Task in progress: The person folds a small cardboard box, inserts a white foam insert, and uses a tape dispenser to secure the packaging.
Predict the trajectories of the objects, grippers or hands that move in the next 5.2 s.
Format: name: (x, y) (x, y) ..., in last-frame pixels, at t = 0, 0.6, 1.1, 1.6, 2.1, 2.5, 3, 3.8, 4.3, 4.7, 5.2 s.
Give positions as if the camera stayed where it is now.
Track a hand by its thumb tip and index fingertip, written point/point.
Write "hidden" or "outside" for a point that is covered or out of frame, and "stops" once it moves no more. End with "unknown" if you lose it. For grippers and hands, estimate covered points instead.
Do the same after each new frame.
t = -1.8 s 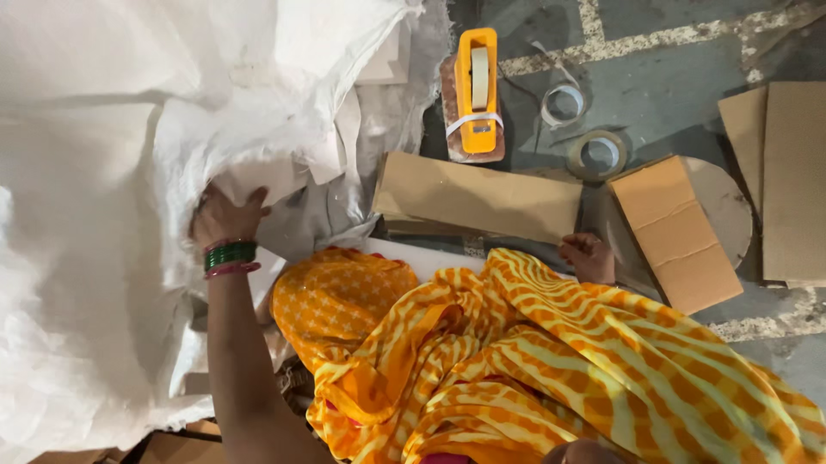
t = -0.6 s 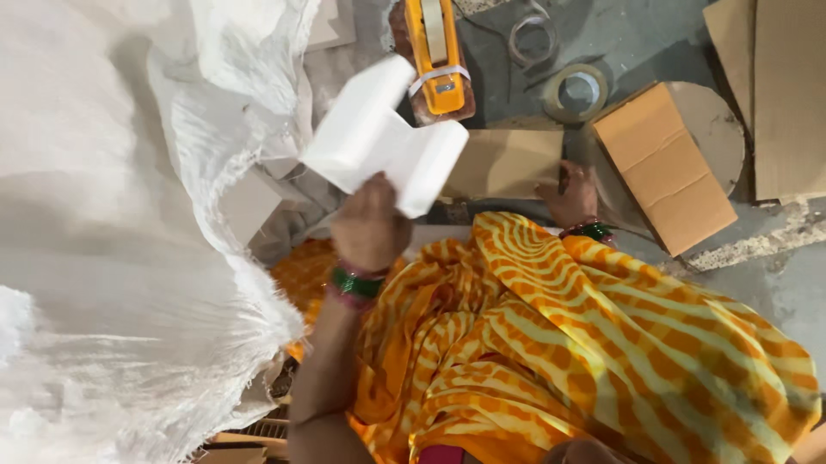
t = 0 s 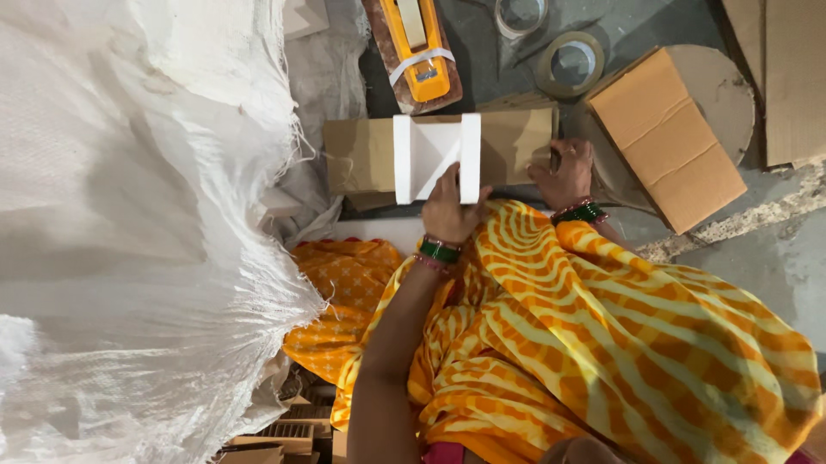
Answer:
white foam insert: (436, 157) (439, 144) (442, 141) (478, 150) (468, 149) (459, 152) (466, 152) (471, 151) (446, 172) stops
long tan cardboard strip: (439, 152) (439, 152) (353, 194) (353, 180) (366, 186) (323, 212) hidden hidden hidden hidden hidden
creased orange cardboard sheet: (666, 139) (666, 139) (666, 139) (666, 139) (666, 139) (666, 139) (666, 139) (664, 113) (478, 123) (486, 137) (498, 143)
left hand: (489, 189)/(454, 161) (483, 203)/(458, 160) (349, 196)/(333, 175) (360, 172)/(326, 151) (381, 176)/(345, 161) (483, 206)/(428, 163) (484, 198)/(441, 143) (487, 192)/(449, 134) (481, 196)/(421, 133) (480, 201)/(452, 143) (478, 193)/(448, 142)
right hand: (530, 167)/(554, 144) (475, 165)/(487, 127) (464, 152)/(486, 102) (507, 158)/(531, 123) (494, 159)/(522, 125) (476, 161)/(509, 106) (531, 166)/(549, 129) (621, 164)/(688, 88) (467, 187)/(495, 113) (469, 182)/(478, 112) (554, 213)/(518, 177)

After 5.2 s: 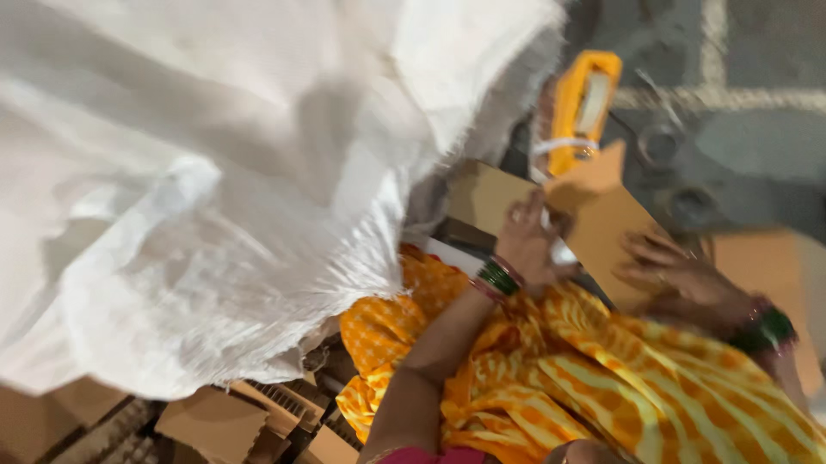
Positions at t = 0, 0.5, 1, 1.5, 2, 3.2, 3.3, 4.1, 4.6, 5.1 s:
white foam insert: (559, 238) (564, 215) (565, 219) (568, 220) (570, 218) (569, 227) stops
creased orange cardboard sheet: (613, 232) (594, 226) (576, 229) (573, 231) (573, 229) (567, 231) stops
left hand: (574, 266)/(568, 214) (578, 265)/(565, 206) (579, 269)/(569, 204) (586, 269)/(561, 205) (582, 274)/(555, 198) (537, 248)/(569, 190) (535, 244)/(566, 189) (531, 257)/(562, 177) (534, 247)/(564, 182) (530, 249)/(560, 189)
right hand: (640, 313)/(620, 267) (610, 263)/(589, 244) (574, 258)/(570, 253) (564, 257)/(581, 256) (567, 291)/(566, 249) (616, 230)/(618, 213) (629, 200)/(633, 193) (597, 200)/(596, 194) (569, 218)/(564, 215) (578, 217)/(592, 208)

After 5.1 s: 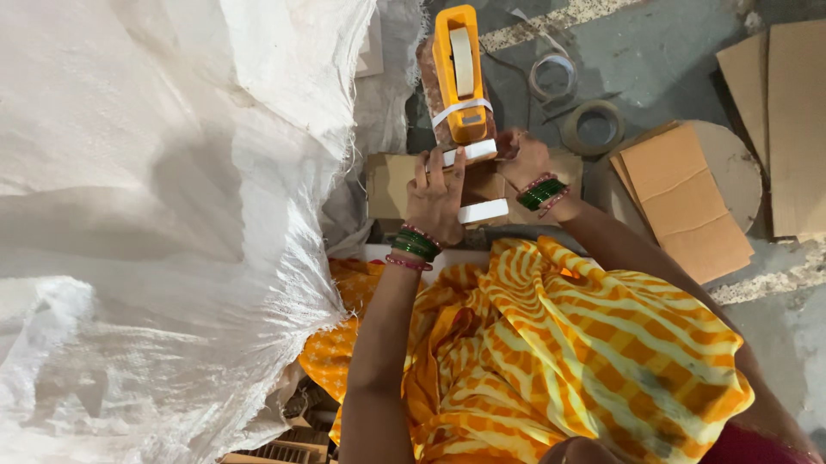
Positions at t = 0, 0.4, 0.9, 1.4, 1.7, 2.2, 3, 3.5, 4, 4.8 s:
white foam insert: (476, 180) (473, 190) (477, 183) (489, 185) (509, 172) (507, 169) (508, 169) (505, 171) stops
long tan cardboard strip: hidden (454, 153) hidden hidden hidden (469, 177) hidden hidden hidden hidden
creased orange cardboard sheet: (481, 182) (481, 188) (482, 180) (493, 183) (509, 174) (500, 171) (507, 171) (502, 175) stops
left hand: (454, 216)/(458, 149) (455, 216)/(460, 160) (453, 220)/(461, 153) (465, 204)/(472, 152) (511, 213)/(498, 142) (470, 107)/(456, 96) (484, 183)/(485, 181) (475, 169)/(469, 175) (453, 132)/(454, 139) (478, 139)/(465, 140)
right hand: (495, 161)/(506, 148) (507, 118)/(498, 131) (485, 128)/(485, 125) (498, 124)/(497, 121) (501, 229)/(503, 132) (500, 223)/(512, 133) (504, 224)/(516, 130) (505, 221)/(512, 136) (510, 221)/(500, 153) (503, 218)/(502, 158)

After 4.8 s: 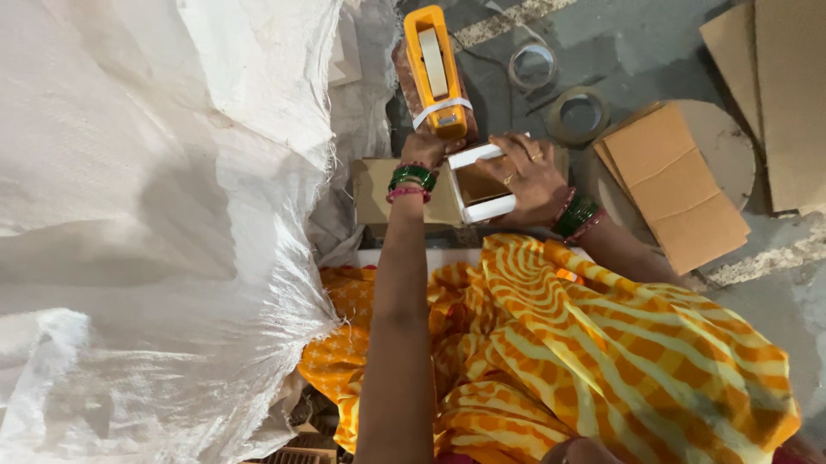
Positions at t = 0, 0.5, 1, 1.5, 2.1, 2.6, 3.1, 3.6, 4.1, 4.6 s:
white foam insert: (488, 178) (485, 169) (449, 206) (450, 184) (456, 183) (457, 179) (450, 184) (450, 182) (454, 183) (454, 200)
creased orange cardboard sheet: (484, 180) (486, 166) (446, 206) (453, 184) (456, 183) (457, 179) (452, 185) (452, 183) (457, 185) (456, 200)
left hand: (460, 139)/(448, 141) (443, 211)/(461, 220) (432, 187)/(402, 170) (432, 178)/(430, 133) (439, 179)/(439, 139) (440, 156)/(443, 132) (444, 166)/(446, 136) (445, 167)/(436, 135) (435, 168)/(431, 134) (435, 183)/(436, 158)
right hand: (489, 219)/(482, 160) (478, 218)/(499, 149) (494, 259)/(480, 241) (490, 166)/(496, 120) (465, 198)/(472, 123) (481, 180)/(477, 116) (454, 97)/(452, 98) (473, 176)/(469, 170) (465, 167)/(460, 169) (469, 117)/(467, 126)

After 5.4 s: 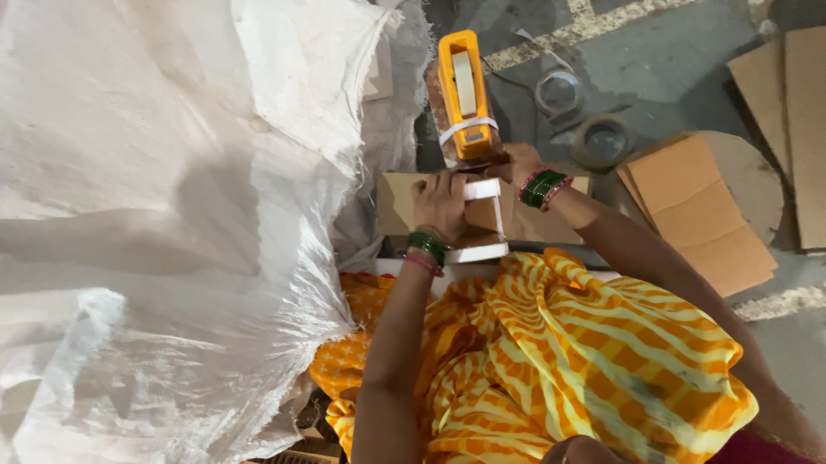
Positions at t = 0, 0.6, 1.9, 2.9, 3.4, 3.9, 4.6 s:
white foam insert: (475, 220) (495, 203) (491, 204) (494, 210) (491, 215) (468, 185) (466, 193)
long tan cardboard strip: hidden hidden hidden hidden hidden (429, 216) (427, 194)
creased orange cardboard sheet: (479, 220) (492, 206) (488, 205) (492, 212) (487, 216) (463, 184) (467, 198)
left hand: (462, 199)/(462, 177) (471, 170)/(468, 144) (454, 201)/(454, 199) (463, 164)/(462, 167) (457, 169)/(441, 166) (469, 237)/(427, 213) (453, 237)/(420, 212)
right hand: (485, 177)/(481, 163) (509, 187)/(501, 154) (504, 187)/(503, 162) (505, 194)/(507, 169) (505, 196)/(504, 174) (511, 204)/(529, 185) (482, 191)/(496, 151)

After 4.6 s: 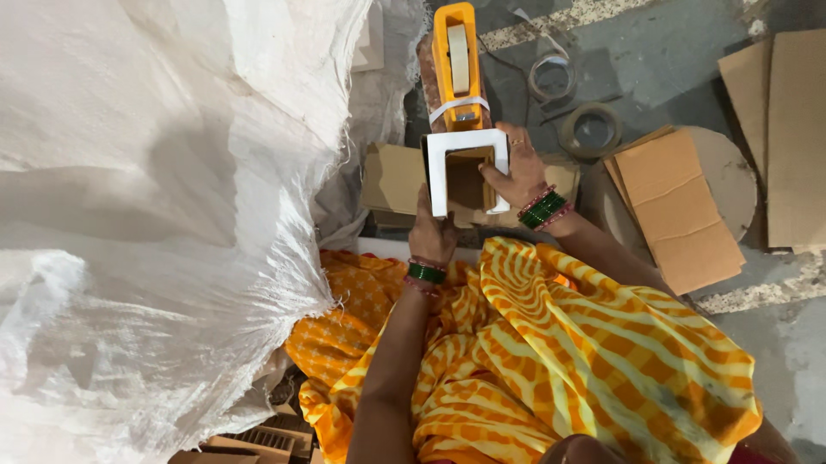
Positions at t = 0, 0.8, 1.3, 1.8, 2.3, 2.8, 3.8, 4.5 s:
white foam insert: (466, 169) (469, 172) (466, 172) (463, 175) (467, 175) (473, 188) (469, 208) (498, 193)
long tan cardboard strip: (426, 168) (425, 170) (425, 172) (423, 174) (425, 173) (432, 187) (469, 168) (447, 167)
creased orange cardboard sheet: (467, 174) (467, 177) (463, 170) (463, 167) (467, 165) (474, 186) (472, 208) (496, 201)
left hand: (450, 213)/(418, 186) (461, 88)/(427, 53) (471, 193)/(471, 188) (474, 182)/(468, 174) (462, 155)/(472, 142) (503, 222)/(503, 216) (446, 159)/(454, 152) (456, 212)/(446, 177)
right hand: (483, 167)/(500, 126) (486, 171)/(493, 133) (480, 172)/(494, 129) (482, 179)/(494, 131) (489, 179)/(498, 133) (499, 186)/(504, 144) (491, 208)/(497, 166) (526, 181)/(539, 151)

